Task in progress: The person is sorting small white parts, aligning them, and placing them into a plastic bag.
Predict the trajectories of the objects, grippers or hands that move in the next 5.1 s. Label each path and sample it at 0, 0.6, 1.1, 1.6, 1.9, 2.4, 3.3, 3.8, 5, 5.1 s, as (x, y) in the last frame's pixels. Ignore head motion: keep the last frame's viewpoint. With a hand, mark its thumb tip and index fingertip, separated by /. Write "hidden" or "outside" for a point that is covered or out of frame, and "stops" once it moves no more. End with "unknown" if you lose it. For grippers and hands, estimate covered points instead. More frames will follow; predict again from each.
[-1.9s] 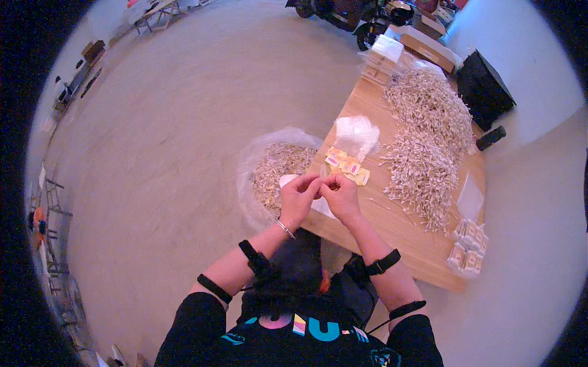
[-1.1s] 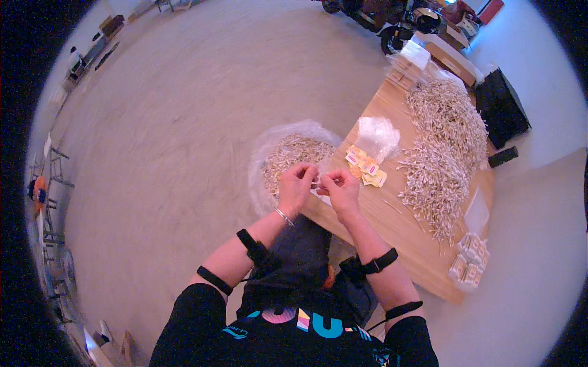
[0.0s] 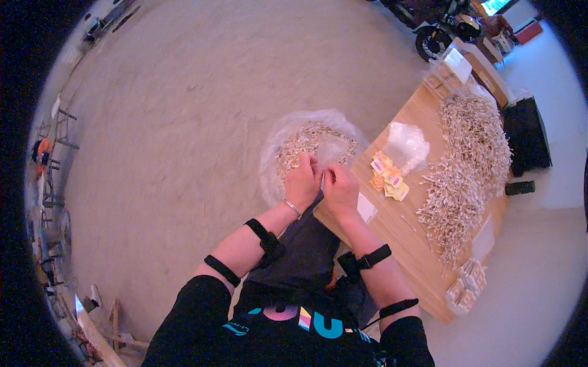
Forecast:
small clear plastic bag: (332, 152) (308, 154) (316, 170) (318, 172) (311, 169) (324, 178) stops
left hand: (320, 169)/(311, 160) (309, 165)/(311, 172) (323, 184)/(322, 190) (328, 189)/(323, 195) (308, 179)/(297, 175) (384, 227)/(401, 216) (392, 227)/(400, 221) (409, 232)/(414, 217) (389, 232)/(400, 223) (388, 231)/(399, 223)
right hand: (328, 171)/(331, 169) (325, 166)/(328, 165) (336, 172)/(338, 167) (341, 174)/(343, 176) (354, 184)/(363, 173) (429, 241)/(439, 241) (407, 231)/(419, 225) (418, 244)/(420, 243) (403, 241)/(406, 237) (403, 242)/(406, 237)

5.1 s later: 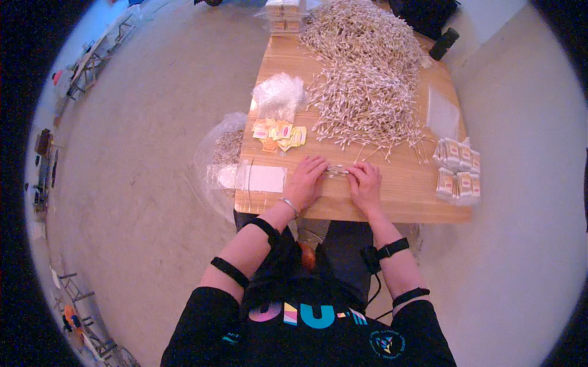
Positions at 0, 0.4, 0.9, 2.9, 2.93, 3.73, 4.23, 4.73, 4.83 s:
right hand: (350, 176)/(349, 170) (371, 173)/(373, 170) (348, 164)/(348, 160) (349, 167)/(347, 162) (353, 167)/(351, 162) (337, 173)/(334, 165) (342, 187)/(342, 172) (358, 180)/(360, 178) (361, 182)/(362, 178)

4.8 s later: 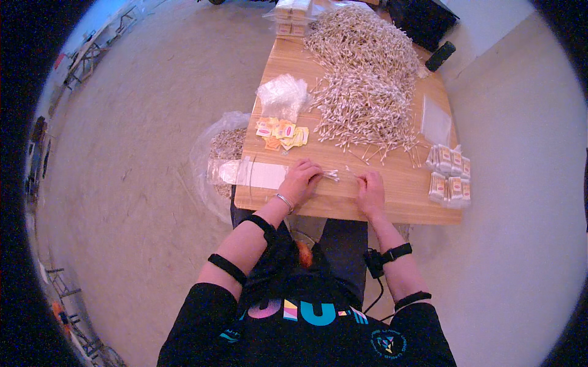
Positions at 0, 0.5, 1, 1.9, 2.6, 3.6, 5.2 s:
small bunch of cotton swabs: (327, 174) (315, 173) (313, 170) (315, 168) (320, 168) (322, 167) (325, 171)
left hand: (319, 177)/(321, 171) (306, 166)/(311, 151) (302, 162)/(308, 151) (302, 161)/(306, 148) (301, 161)/(305, 148) (316, 178)/(319, 165) (327, 176)/(323, 166)
right hand: (357, 183)/(358, 180) (312, 188)/(327, 161) unknown

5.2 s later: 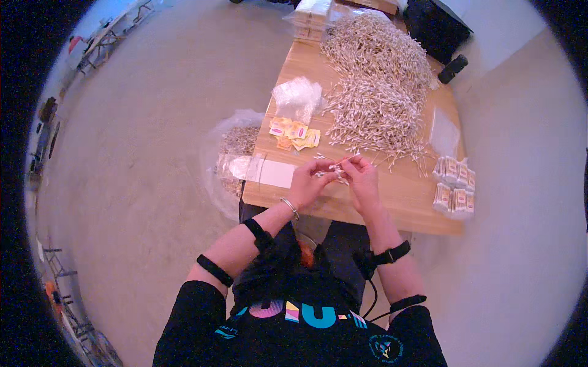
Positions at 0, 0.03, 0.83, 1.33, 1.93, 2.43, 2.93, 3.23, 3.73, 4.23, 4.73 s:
left hand: (336, 176)/(332, 167) (335, 174)/(332, 166) (327, 161)/(326, 160) (325, 160)/(325, 160) (197, 148)/(192, 147) (295, 155)/(303, 157) (312, 175)/(315, 179) (319, 187)/(319, 187) (320, 186)/(319, 159) (326, 186)/(324, 159) (326, 185)/(322, 160)
right hand: (343, 161)/(342, 161) (343, 161)/(341, 161) (329, 177)/(331, 174) (324, 176)/(326, 175) (333, 175)/(334, 174) (310, 180)/(311, 180) (313, 188)/(312, 194) (322, 194)/(318, 201) (341, 181)/(348, 176) (337, 172)/(337, 165) (335, 175)/(336, 168)

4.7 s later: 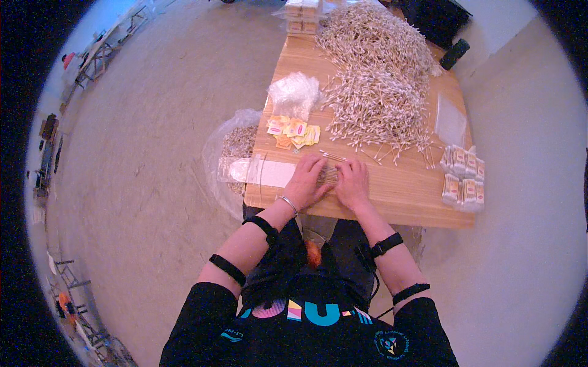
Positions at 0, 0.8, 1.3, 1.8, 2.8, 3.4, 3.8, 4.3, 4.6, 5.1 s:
small bunch of cotton swabs: (329, 172) (321, 179) (319, 178) (320, 179) (323, 180) (322, 180) (321, 180) (317, 180) (318, 178) (309, 174)
left hand: (329, 185)/(324, 159) (305, 164)/(309, 150) (303, 163)/(306, 150) (308, 164)/(312, 152) (304, 161)/(305, 149) (303, 158)/(308, 149) (301, 159)/(305, 149) (301, 159)/(307, 151) (306, 162)/(309, 153) (293, 153)/(302, 148)
right hand: (339, 173)/(339, 166) (314, 209)/(325, 178) (328, 191)/(332, 165) (329, 174)/(335, 154) (337, 166)/(335, 163) (318, 191)/(332, 160) (333, 172)/(339, 155) (314, 195)/(329, 167) (314, 191)/(330, 165) (303, 187)/(320, 161)

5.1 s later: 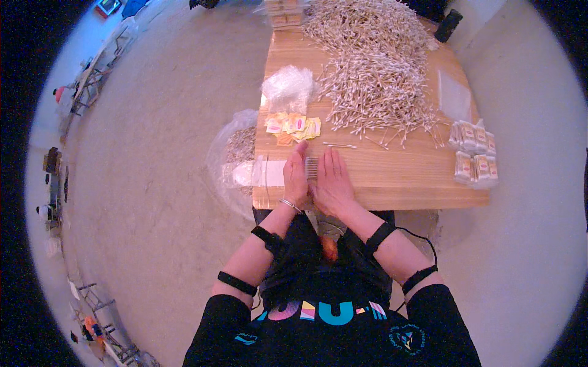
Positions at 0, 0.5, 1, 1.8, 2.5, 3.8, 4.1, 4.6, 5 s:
small bunch of cotton swabs: (314, 169) (313, 167) (312, 168) (312, 167) (312, 166) (316, 172) (313, 171) (290, 170) (281, 173)
left hand: (295, 150)/(304, 143) (301, 161)/(300, 148) (319, 202)/(315, 177) (321, 199)/(313, 174) (321, 194)/(312, 169) (313, 186)/(307, 162) (306, 175)/(302, 156) (279, 159)/(280, 147) (256, 178)/(255, 151)
right hand: (310, 183)/(324, 154) (310, 185)/(322, 154) (313, 191)/(323, 153) (313, 187)/(323, 153) (314, 188)/(322, 154) (314, 187)/(324, 156) (311, 191)/(322, 158) (287, 187)/(299, 156) (281, 190)/(295, 158)

